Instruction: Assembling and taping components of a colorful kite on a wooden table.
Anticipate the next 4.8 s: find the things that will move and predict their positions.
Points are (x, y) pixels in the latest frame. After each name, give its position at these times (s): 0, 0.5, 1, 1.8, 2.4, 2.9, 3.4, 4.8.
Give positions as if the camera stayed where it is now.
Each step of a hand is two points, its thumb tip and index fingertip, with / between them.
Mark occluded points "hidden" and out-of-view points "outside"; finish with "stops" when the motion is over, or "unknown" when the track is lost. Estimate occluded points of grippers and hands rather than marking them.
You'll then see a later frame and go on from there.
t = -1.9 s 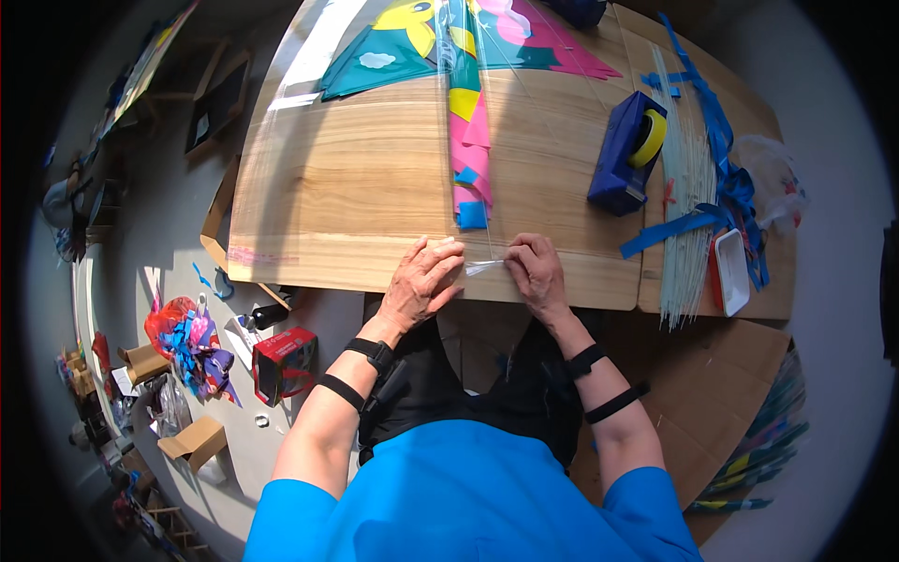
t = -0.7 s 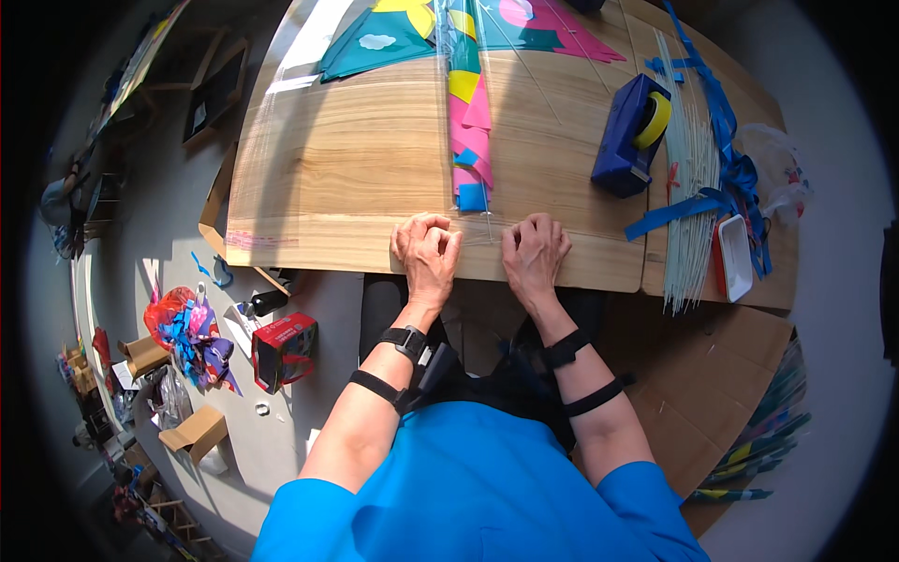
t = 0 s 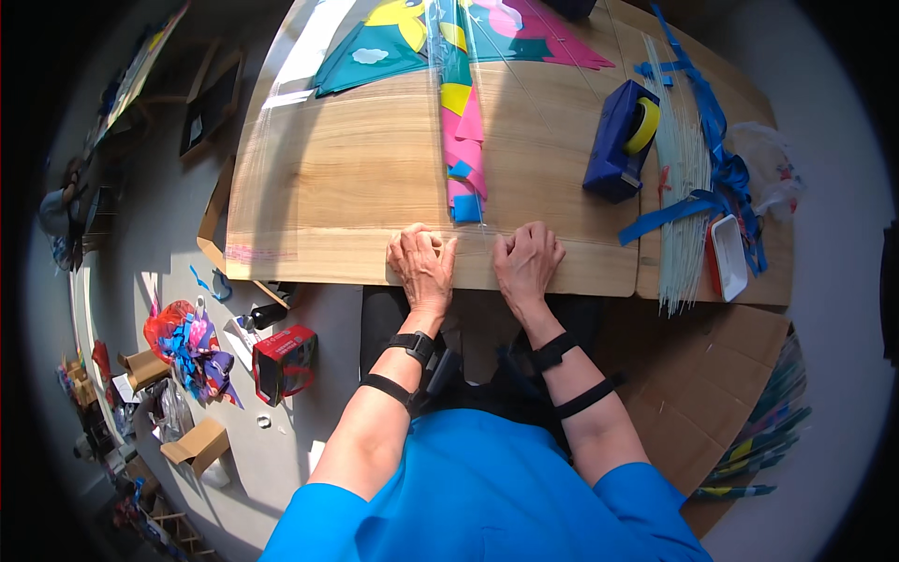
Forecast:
rolled kite in clear plastic sleeve: (457, 98) (450, 100) (459, 160) hidden (750, 466) hidden hidden hidden
Pikachu kite sheet: (414, 35) (414, 35) (414, 35) (414, 35) (414, 35) (414, 35) (414, 35) (452, 8)
left hand: (454, 243)/(436, 239) (474, 284)/(467, 232) (457, 285)/(451, 284) (455, 344)/(460, 330) (463, 352)/(467, 337) (460, 309)/(465, 295) (457, 254)/(456, 219) (454, 263)/(457, 226)
right hand: (503, 240)/(515, 240) (471, 273)/(487, 228) (519, 310)/(517, 311) (787, 499)/(801, 480) (688, 506)/(706, 507) (596, 279)/(599, 260) (530, 119)/(541, 111) (496, 88)/(498, 74)

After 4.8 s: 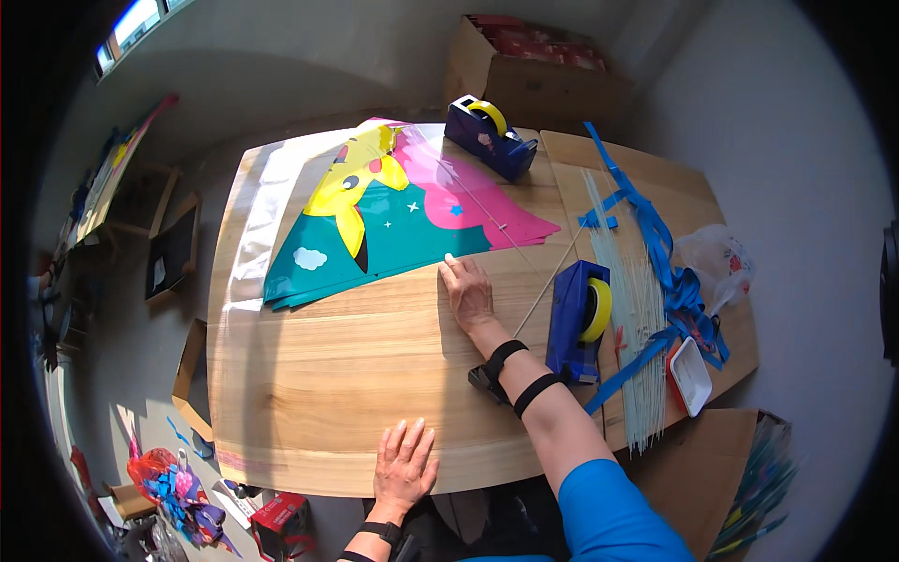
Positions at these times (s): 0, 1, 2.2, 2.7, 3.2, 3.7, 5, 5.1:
Pikachu kite sheet: (393, 214) (400, 225) (368, 224) (354, 395) (423, 519) (453, 552) (368, 559) outside
left hand: (435, 462)/(432, 433) (437, 456)/(434, 428) (438, 456)/(434, 428) (455, 460)/(440, 454) (508, 510)/(499, 511) (512, 544)/(486, 515) outside outside
right hand: (446, 277)/(446, 261) (513, 271)/(527, 268) (509, 213)/(517, 212) (518, 429)/(538, 421) (508, 508)/(518, 484) (496, 533)/(503, 527) (702, 253)/(685, 249) (709, 226)/(691, 219)

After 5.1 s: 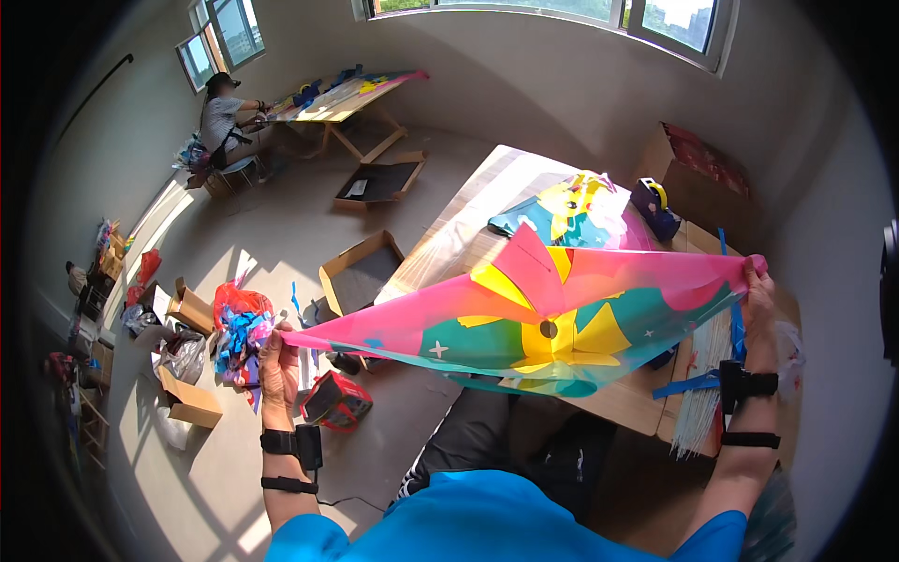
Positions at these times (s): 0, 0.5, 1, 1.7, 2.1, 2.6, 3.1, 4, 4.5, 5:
Pikachu kite sheet: (541, 320) (539, 330) (539, 335) (549, 362) (529, 377) (536, 388) (538, 346) (547, 356) (548, 364) (543, 352)
left hand: (273, 334)/(280, 326) (266, 358)/(274, 349) (393, 311)/(358, 266) (474, 397)/(423, 384) (453, 406)/(447, 399) (511, 352)/(522, 324) (432, 296)/(437, 301) (442, 399)/(437, 373) (488, 350)/(471, 328) (493, 344)/(483, 311)
right hand: (749, 258)/(742, 258) (762, 222)/(757, 228) (707, 253)/(699, 255) (585, 427)/(583, 433) (586, 404)/(584, 406) (571, 431)/(571, 438) (648, 387)/(646, 383) (553, 417)/(563, 402) (586, 408)/(611, 394) (523, 388)/(545, 365)

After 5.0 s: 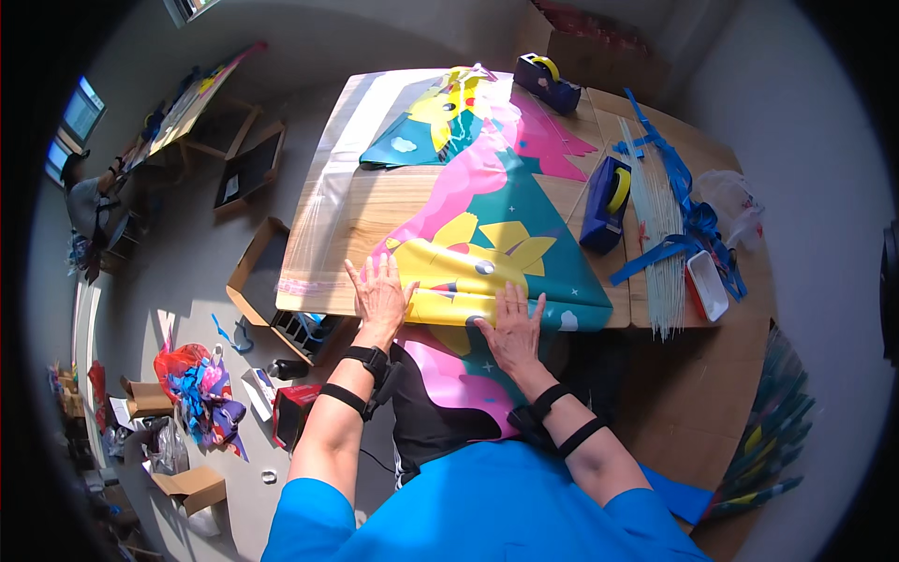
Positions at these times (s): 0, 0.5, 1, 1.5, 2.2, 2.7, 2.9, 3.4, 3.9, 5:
Pikachu kite sheet: (478, 278) (488, 280) (487, 271) (482, 263) (481, 266) (463, 258) stops
thin white kite rod: (577, 200) (577, 200) (577, 200) (577, 200) (577, 200) (593, 194) (591, 185) (532, 118) (578, 301) (521, 344)
left hand: (421, 290)/(395, 258) (423, 314)/(370, 270) (416, 322)/(376, 287) (426, 330)/(380, 288) (402, 302)/(377, 268) (467, 315)/(461, 274) (467, 325)/(461, 276) (479, 301)/(477, 255) (510, 329)/(528, 313) (509, 355)/(517, 349)
right hand: (472, 325)/(486, 291) (575, 314)/(596, 291) (433, 319)/(429, 279) (404, 287)/(402, 250) (553, 308)/(577, 283) (563, 233)/(570, 238) (566, 225)/(567, 230) (579, 226)/(584, 226) (661, 290)/(664, 286) (708, 290)/(711, 290)

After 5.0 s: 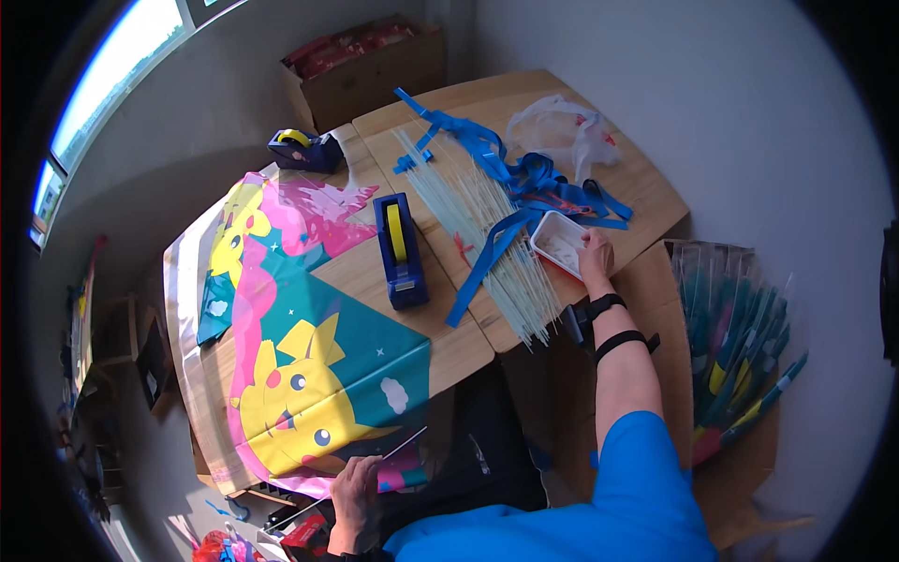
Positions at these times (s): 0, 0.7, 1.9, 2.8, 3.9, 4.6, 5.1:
thin white kite rod: (351, 481) (363, 479) (332, 521) (332, 523) (334, 518) (314, 449) (317, 397)
left hand: (376, 468)/(378, 460) (388, 466)/(390, 457) (360, 499)/(359, 489) (362, 501)/(358, 493) (370, 496)/(369, 485) (354, 427)/(354, 418) (352, 395)/(332, 371)
right hand: (575, 242)/(579, 240) (565, 244)/(563, 238) (437, 442)/(433, 433) (428, 443)/(426, 436) (430, 448)/(434, 438) (381, 413)/(384, 386) (402, 363)/(391, 352)

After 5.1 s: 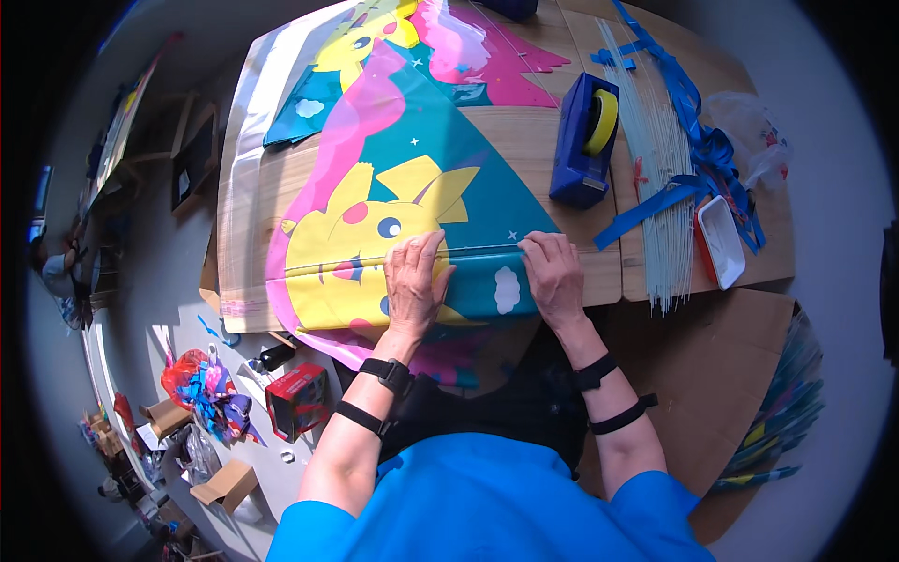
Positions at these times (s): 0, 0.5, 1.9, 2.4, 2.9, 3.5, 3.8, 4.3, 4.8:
left hand: (453, 267)/(446, 231) (455, 257)/(455, 249) (438, 263)/(435, 254) (443, 265)/(434, 248) (440, 263)/(437, 252) (446, 265)/(437, 245) (447, 265)/(438, 245) (444, 265)/(434, 245) (446, 280)/(426, 227)
right hand: (530, 258)/(527, 241) (506, 248)/(507, 246) (519, 251)/(517, 244) (519, 250)/(519, 247) (520, 249)/(521, 246) (523, 250)/(524, 246) (523, 250)/(524, 245) (523, 255)/(524, 241) (583, 297)/(594, 292)

